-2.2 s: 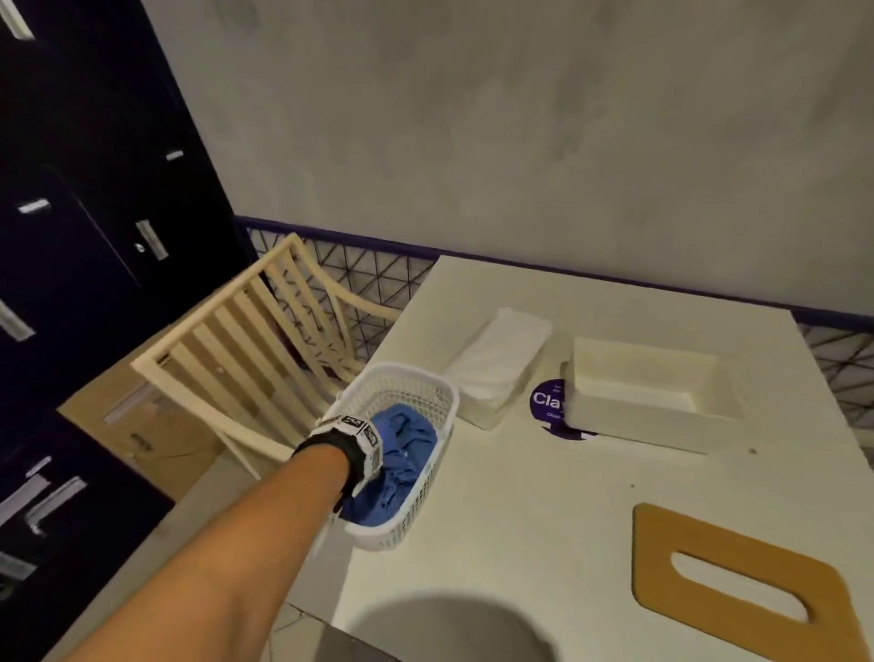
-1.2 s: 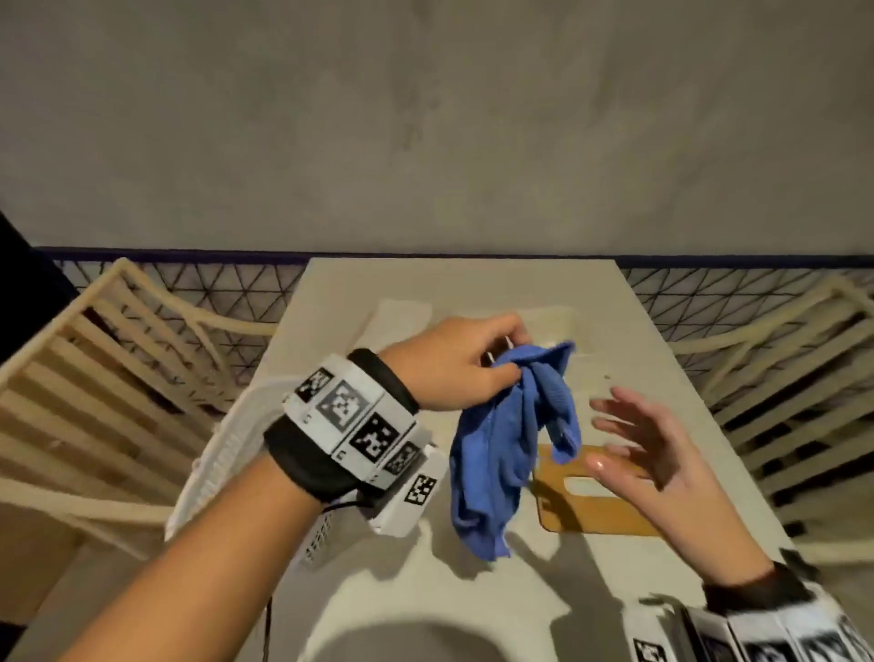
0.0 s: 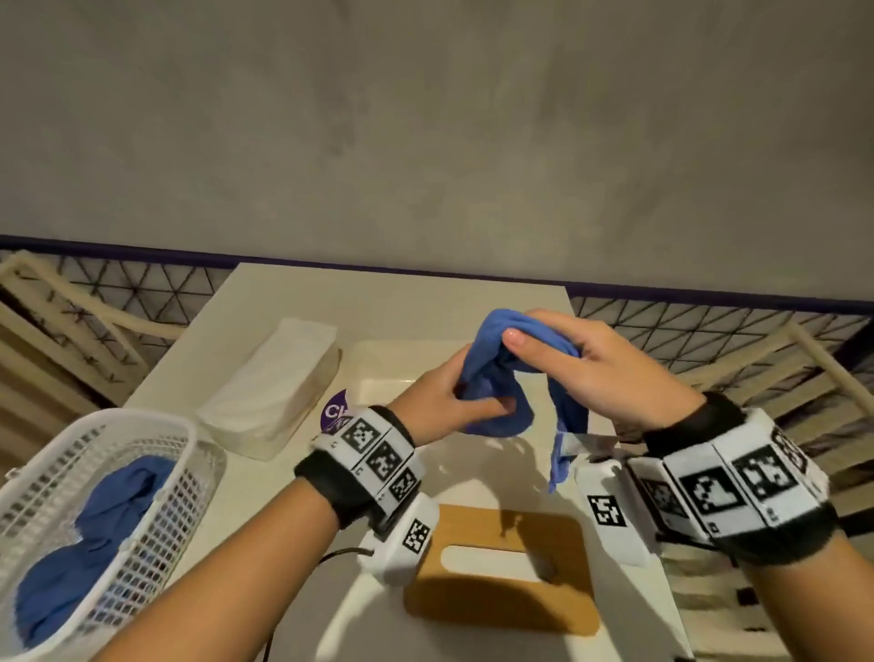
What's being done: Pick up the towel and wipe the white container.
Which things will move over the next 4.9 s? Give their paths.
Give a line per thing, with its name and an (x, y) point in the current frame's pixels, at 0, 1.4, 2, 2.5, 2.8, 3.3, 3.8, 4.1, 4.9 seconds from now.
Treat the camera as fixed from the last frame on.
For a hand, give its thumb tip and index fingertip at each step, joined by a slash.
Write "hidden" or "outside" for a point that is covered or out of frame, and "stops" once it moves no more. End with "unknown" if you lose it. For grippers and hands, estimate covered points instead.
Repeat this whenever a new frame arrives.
blue towel: (508, 371) (467, 441) (505, 470) (453, 415) (409, 448) (426, 404) (375, 460) (365, 466) (406, 448)
white rectangular container: (396, 375) (396, 375) (424, 373) (403, 363) (413, 366) (437, 378) (416, 379) (409, 377) (388, 373)
left hand: (511, 400)/(510, 345) (446, 419)/(463, 408) (419, 385)/(411, 401) (372, 360)/(407, 372) (385, 361)/(400, 356) (407, 371)/(426, 404) (384, 373)/(399, 401) (378, 371)/(403, 382) (354, 364)/(395, 379)
right hand: (509, 330)/(486, 341) (462, 410)/(487, 405) (489, 449)/(502, 441) (433, 426)/(448, 393) (426, 478)/(390, 432) (421, 426)/(406, 417) (386, 469)/(360, 462) (373, 473)/(349, 468) (416, 463)/(388, 444)

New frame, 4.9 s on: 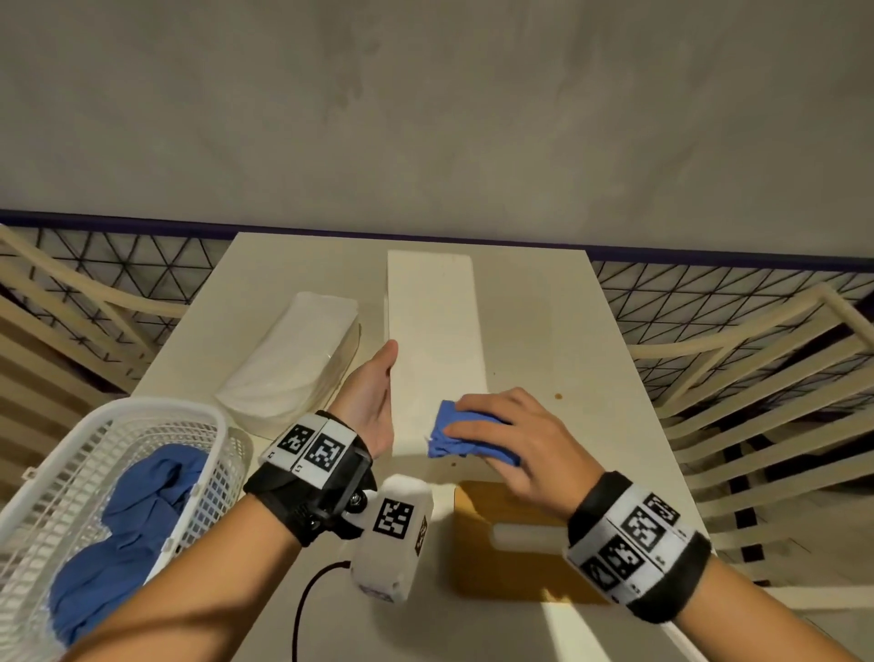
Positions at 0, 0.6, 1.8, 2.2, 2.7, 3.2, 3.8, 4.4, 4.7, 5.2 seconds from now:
blue towel: (466, 433) (451, 356) (422, 330) (480, 289) (459, 330) (469, 330) (414, 446) (512, 322) (512, 336) (475, 371)
white rectangular container: (436, 352) (461, 369) (426, 374) (432, 386) (425, 378) (428, 374) (421, 357) (425, 399) (439, 422) (426, 356)
left hand: (394, 343)/(438, 357) (427, 332)/(454, 359) (384, 291)/(421, 326) (406, 323)/(425, 343) (385, 337)/(407, 354) (384, 335)/(407, 343) (373, 331)/(387, 345) (405, 346)/(418, 354) (360, 288)/(435, 317) (366, 273)/(450, 304)
right hand: (478, 448)/(445, 429) (461, 370)/(438, 346) (432, 349)/(406, 318) (485, 296)/(477, 264) (461, 352)/(445, 312) (465, 352)/(450, 312) (432, 464)/(395, 459) (497, 293)/(501, 286) (499, 308)/(503, 286) (478, 386)/(448, 361)

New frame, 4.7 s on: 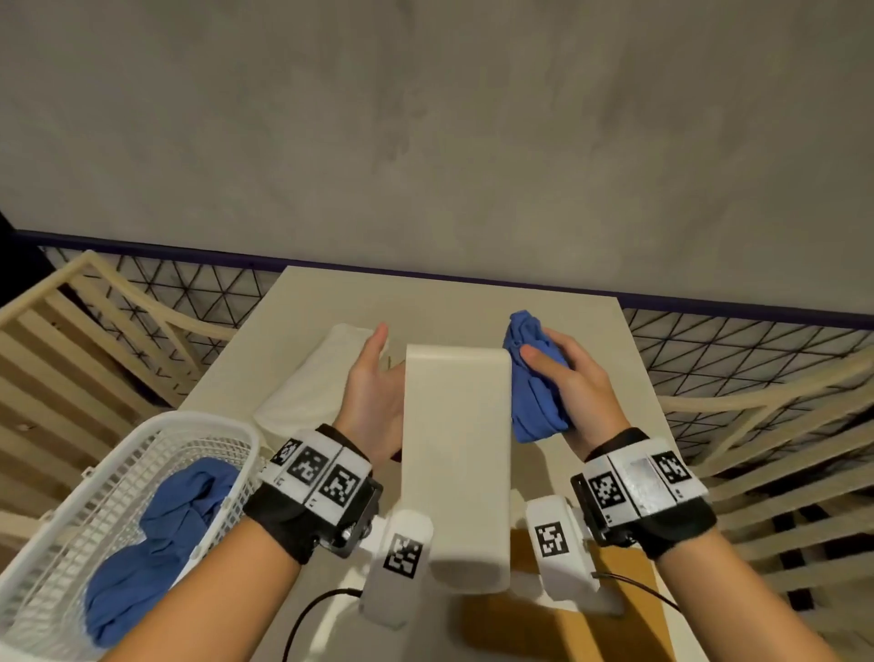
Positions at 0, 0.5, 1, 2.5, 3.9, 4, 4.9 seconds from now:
blue towel: (533, 379) (492, 410) (476, 394) (447, 353) (421, 399) (444, 384) (460, 372)
white rectangular container: (456, 457) (448, 392) (453, 396) (440, 416) (441, 375) (435, 384) (448, 409)
left hand: (391, 326)/(458, 356) (398, 312)/(473, 345) (422, 341)/(470, 354) (426, 348)/(455, 360) (408, 334)/(438, 368) (407, 337)/(442, 361) (421, 331)/(455, 367)
right hand: (521, 351)/(525, 330) (495, 425)/(467, 399) (491, 422)/(465, 404) (456, 368)/(434, 344) (436, 415)/(404, 387) (455, 399)/(429, 374) (472, 384)/(446, 358)

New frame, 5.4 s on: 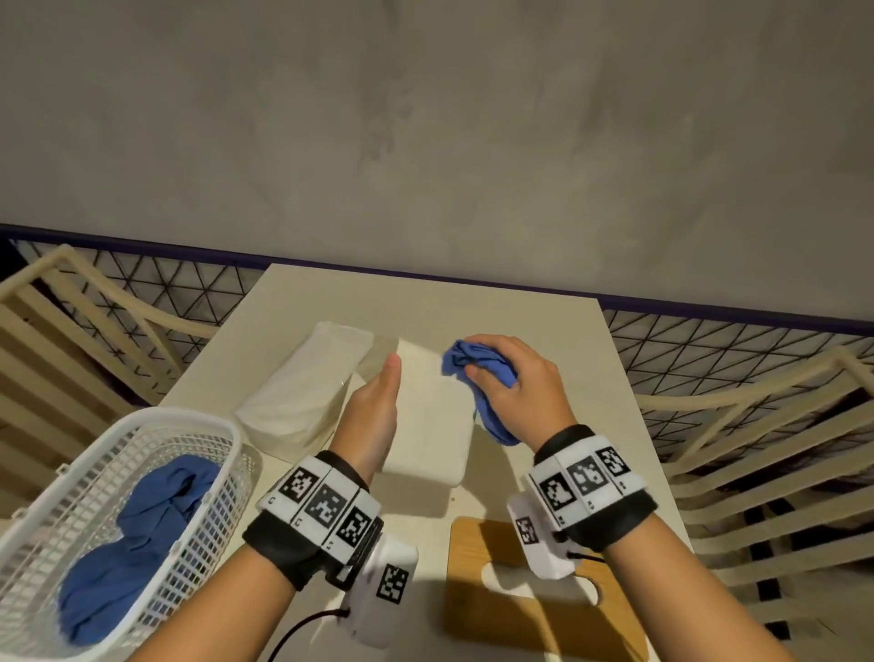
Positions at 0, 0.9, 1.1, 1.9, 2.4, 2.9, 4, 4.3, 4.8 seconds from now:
blue towel: (482, 379) (516, 425) (509, 429) (423, 408) (420, 396) (448, 427) (435, 355) (465, 324) (440, 440)
white rectangular container: (426, 420) (443, 403) (441, 423) (459, 359) (452, 352) (440, 352) (435, 406) (434, 404) (409, 365)
left hand: (395, 356)/(421, 378) (396, 324)/(452, 365) (396, 358)/(448, 378) (418, 356)/(450, 384) (412, 348)/(440, 369) (403, 342)/(445, 363) (400, 340)/(447, 367) (398, 351)/(442, 368) (381, 347)/(403, 362)
right hand: (469, 363)/(464, 338) (505, 395)/(510, 375) (495, 405)/(502, 379) (446, 420)/(407, 410) (441, 407)/(408, 400) (466, 440)/(435, 430) (448, 370)/(424, 345) (472, 323)/(457, 300) (458, 454)/(424, 434)

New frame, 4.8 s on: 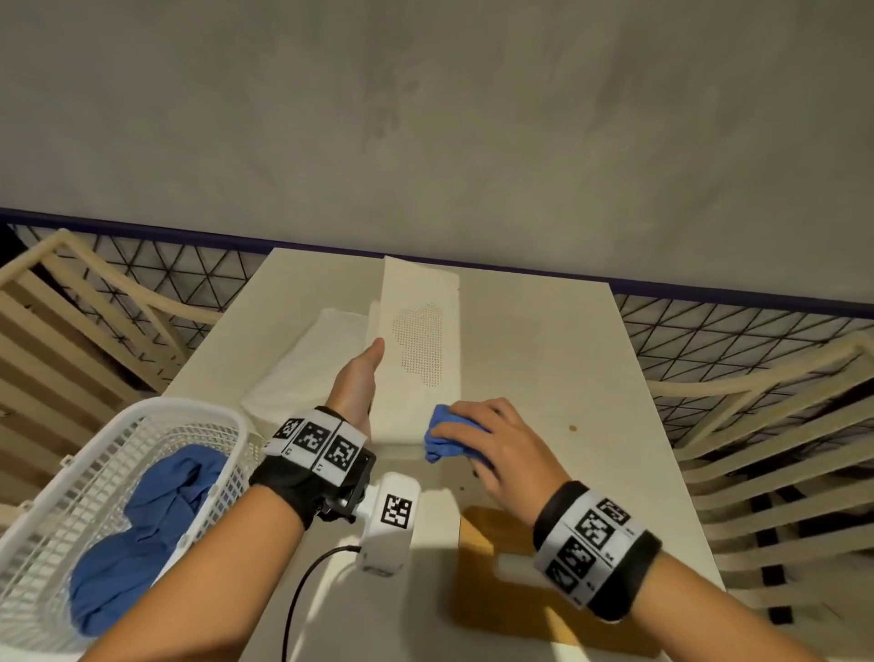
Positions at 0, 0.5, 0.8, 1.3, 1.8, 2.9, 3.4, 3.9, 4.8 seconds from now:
blue towel: (451, 434) (445, 403) (526, 329) (497, 314) (520, 355) (559, 390) (490, 372) (479, 364) (495, 334)
white rectangular container: (417, 355) (446, 372) (447, 396) (452, 400) (448, 395) (476, 415) (475, 379) (474, 371) (469, 403)
left hand: (388, 337)/(410, 352) (411, 345)/(441, 355) (436, 381)/(444, 368) (445, 383)/(446, 366) (440, 387)/(448, 385) (419, 284)/(492, 343) (432, 290)/(494, 323) (433, 287)/(488, 313) (458, 335)/(468, 367)
right hand: (470, 448)/(434, 428) (463, 415)/(430, 398) (526, 315)/(519, 294) (500, 310)/(486, 286) (517, 351)/(510, 326) (543, 361)/(547, 334) (501, 387)/(475, 360) (494, 377)/(462, 356) (487, 324)/(471, 302)

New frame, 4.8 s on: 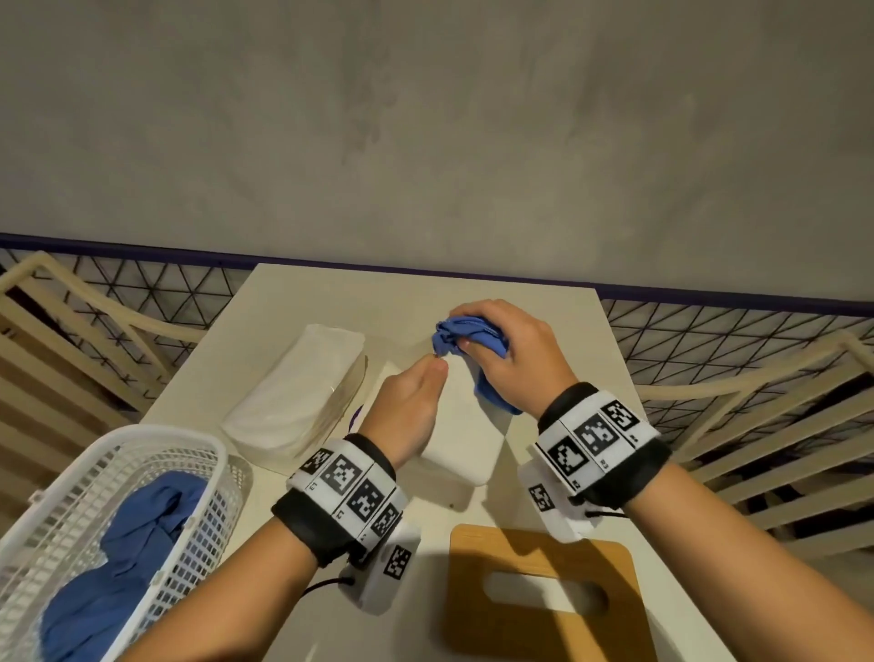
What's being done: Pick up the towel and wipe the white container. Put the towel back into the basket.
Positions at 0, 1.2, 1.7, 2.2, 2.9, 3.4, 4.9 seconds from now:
blue towel: (475, 351) (418, 423) (502, 356) (479, 419) (528, 433) (597, 470) (118, 608)
white rectangular container: (451, 423) (436, 377) (425, 383) (380, 381) (462, 397) (454, 404) (471, 410)
left hand: (437, 353)/(449, 385) (409, 336)/(427, 350) (379, 328)/(402, 343) (322, 337)/(352, 340) (494, 430)/(488, 371) (515, 461)/(542, 409) unknown
right hand: (467, 341)/(450, 318) (442, 442)/(408, 429) (496, 332)/(499, 309) (483, 396)/(487, 375) (534, 406)/(535, 404) (611, 438)/(608, 431) unknown

